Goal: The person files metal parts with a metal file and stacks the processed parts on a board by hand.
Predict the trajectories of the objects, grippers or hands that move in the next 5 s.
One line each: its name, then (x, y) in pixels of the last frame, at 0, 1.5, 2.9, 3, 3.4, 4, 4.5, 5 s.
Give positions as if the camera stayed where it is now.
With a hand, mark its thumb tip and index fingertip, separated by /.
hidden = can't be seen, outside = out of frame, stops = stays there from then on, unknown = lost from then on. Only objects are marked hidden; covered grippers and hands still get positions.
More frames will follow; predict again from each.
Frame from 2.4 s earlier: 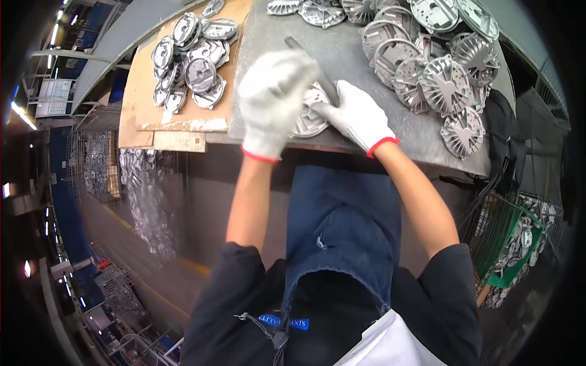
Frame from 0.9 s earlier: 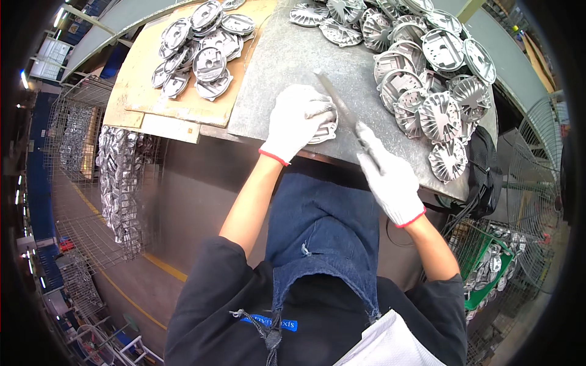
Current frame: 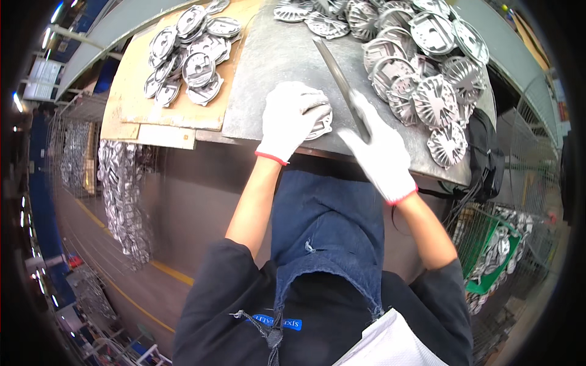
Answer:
long metal file: (340, 82) (331, 79) (326, 100) (330, 87) (334, 78) (315, 76) (309, 75) (318, 76)
left hand: (324, 108)/(321, 103) (312, 107)/(311, 100) (321, 110)/(316, 103) (321, 110)/(316, 103) (319, 111)/(316, 104) (321, 109)/(318, 105) (324, 101)/(322, 94) (296, 104)/(289, 101)
right hand: (342, 133)/(353, 94) (339, 112)/(344, 91) (358, 154)/(350, 119) (358, 151)/(354, 115) (362, 150)/(361, 112) (318, 115)/(328, 76) (312, 117)/(323, 81) (312, 118)/(333, 83)

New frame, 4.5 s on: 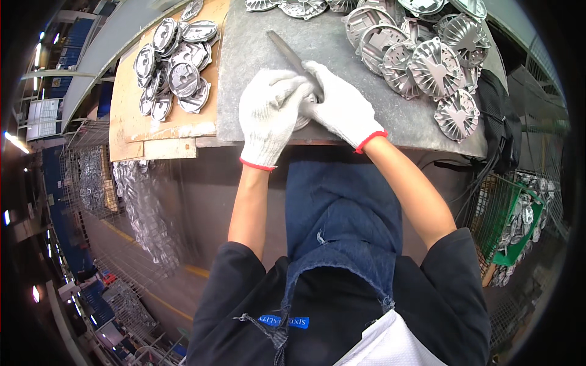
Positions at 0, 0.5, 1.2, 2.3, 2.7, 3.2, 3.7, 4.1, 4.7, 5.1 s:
long metal file: (293, 62) (303, 61) (301, 58) (402, 17) (337, 43) (286, 60) (320, 45) (327, 82) (298, 90) (301, 99)
round cast metal part: (291, 106) (294, 103) (186, 62) (188, 57) stops
round cast metal part: (402, 70) (402, 70) (402, 70) (378, 73) (289, 90) (285, 106) (282, 112) (285, 113) stops
round finned metal part: (436, 69) (436, 69) (436, 69) (401, 85) (317, 89) (313, 81) (316, 51) stops
left hand: (310, 88)/(306, 82) (284, 96)/(278, 93) (197, 58)/(201, 53) (387, 86)/(386, 86) (301, 120)/(297, 111) (296, 143)/(292, 139) (280, 94)/(275, 88) (287, 91)/(281, 86) (294, 96)/(289, 88) (295, 97)/(290, 90)
right hand: (304, 105)/(310, 65) (304, 107)/(322, 65) (320, 100)/(327, 79) (404, 73)/(412, 63) (354, 99)/(360, 88) (315, 102)/(320, 77) (335, 92)/(349, 82) (342, 124)/(357, 113) (333, 130)/(322, 82) (336, 133)/(323, 87)

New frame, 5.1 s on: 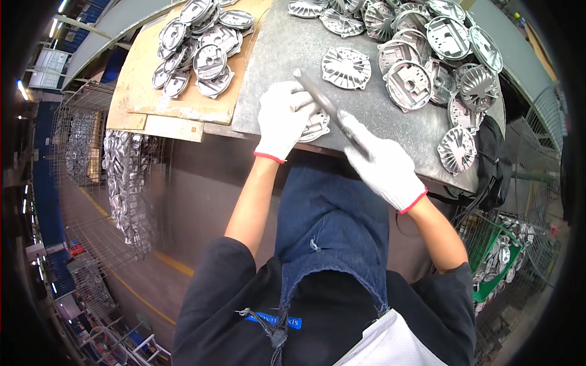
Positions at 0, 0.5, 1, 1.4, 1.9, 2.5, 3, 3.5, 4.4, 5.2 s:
long metal file: (328, 107) (327, 77) (315, 74) (311, 74) (310, 75) (333, 74) (360, 116) (324, 99) (333, 80) (315, 75)
left hand: (316, 105)/(313, 97) (317, 105)/(313, 96) (314, 101)/(313, 95) (314, 100)/(314, 92) (314, 98)/(311, 91) (309, 85)/(305, 78) (316, 104)/(313, 98) stops
right hand: (352, 145)/(351, 101) (332, 123)/(343, 81) (316, 110)/(326, 77) (315, 109)/(323, 80) (315, 108)/(321, 80) (334, 107)/(343, 78) (373, 156)/(375, 121) (348, 148)/(346, 108) (352, 146)/(356, 102) (314, 115)/(330, 75)

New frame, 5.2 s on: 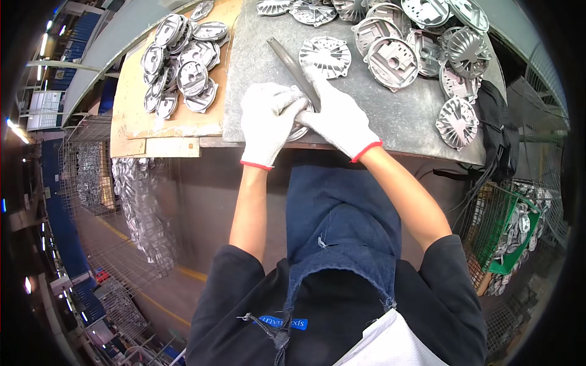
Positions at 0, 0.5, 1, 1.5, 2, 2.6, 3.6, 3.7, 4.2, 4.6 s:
long metal file: (294, 71) (288, 76) (296, 83) (344, 116) (350, 94) (318, 58) (316, 100) (314, 108) (299, 71) (297, 71)
left hand: (302, 104)/(297, 99) (303, 101)/(298, 94) (270, 68)/(267, 60) (297, 103)/(294, 95) (304, 106)/(302, 100) (308, 108)/(305, 102) (306, 111)/(304, 102) (306, 111)/(303, 101) (305, 105)/(302, 100) (304, 103)/(301, 97)
right hand: (300, 112)/(309, 68) (301, 113)/(299, 78) (299, 114)/(302, 78) (364, 156)/(363, 120) (371, 143)/(372, 102) (351, 143)/(347, 97) (340, 154)/(336, 114) (342, 155)/(337, 117) (308, 115)/(315, 71) (306, 113)/(309, 72)

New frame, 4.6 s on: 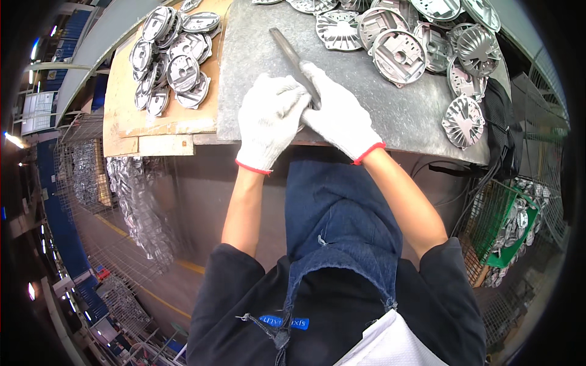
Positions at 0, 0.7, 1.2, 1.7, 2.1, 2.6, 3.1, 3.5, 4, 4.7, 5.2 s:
long metal file: (295, 63) (292, 65) (293, 66) (300, 58) (315, 47) (442, 49) (433, 54) (440, 55) (442, 57) (426, 50) (369, 48)
round cast metal part: (286, 108) (287, 113) (287, 108) (159, 32) (152, 32) stops
round cast metal part: (399, 57) (399, 57) (399, 57) (399, 57) (399, 57) (399, 57) (412, 70) (409, 79) (326, 86) (286, 103) (288, 102)
left hand: (304, 98)/(300, 91) (306, 96)/(305, 88) (280, 90)/(278, 90) (151, 55)/(158, 51) (237, 37)/(245, 35) (382, 34)/(367, 34) (402, 54)/(397, 60) (426, 67)/(418, 67) (318, 72)/(318, 76) (290, 78)/(288, 74) (300, 88)/(297, 78)
right hand: (305, 108)/(308, 65) (305, 108)/(305, 66) (296, 114)/(309, 71) (306, 101)/(320, 61) (319, 99)/(336, 56) (416, 84)/(433, 70) (408, 86)/(430, 70) (412, 89)/(433, 74) (411, 93)/(434, 78) (405, 90)/(423, 74) (383, 102)/(391, 55)

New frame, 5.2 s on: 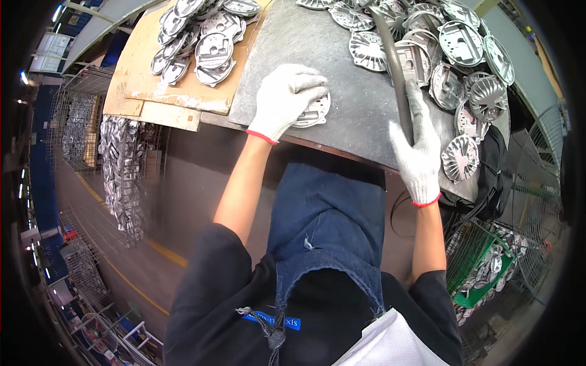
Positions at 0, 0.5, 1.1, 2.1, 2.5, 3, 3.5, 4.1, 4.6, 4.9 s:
long metal file: (395, 73) (357, 59) (341, 65) (321, 64) (333, 56) (335, 56) (350, 60) (331, 100) (337, 78) (322, 65)
left hand: (320, 93)/(320, 83) (323, 93)/(322, 83) (324, 96)/(319, 87) (309, 58)/(305, 51) (315, 93)/(311, 89) (320, 100)/(317, 94) (322, 101)/(320, 95) (319, 101)/(318, 95) (323, 102)/(319, 93) (323, 100)/(318, 94)
right hand: (395, 123)/(412, 84) (365, 122)/(375, 78) (340, 116)/(356, 73) (319, 105)/(332, 72) (336, 94)/(345, 71) (346, 109)/(354, 72) (360, 133)/(369, 87) (350, 151)/(353, 110) (345, 137)/(355, 94) (319, 111)/(336, 71)

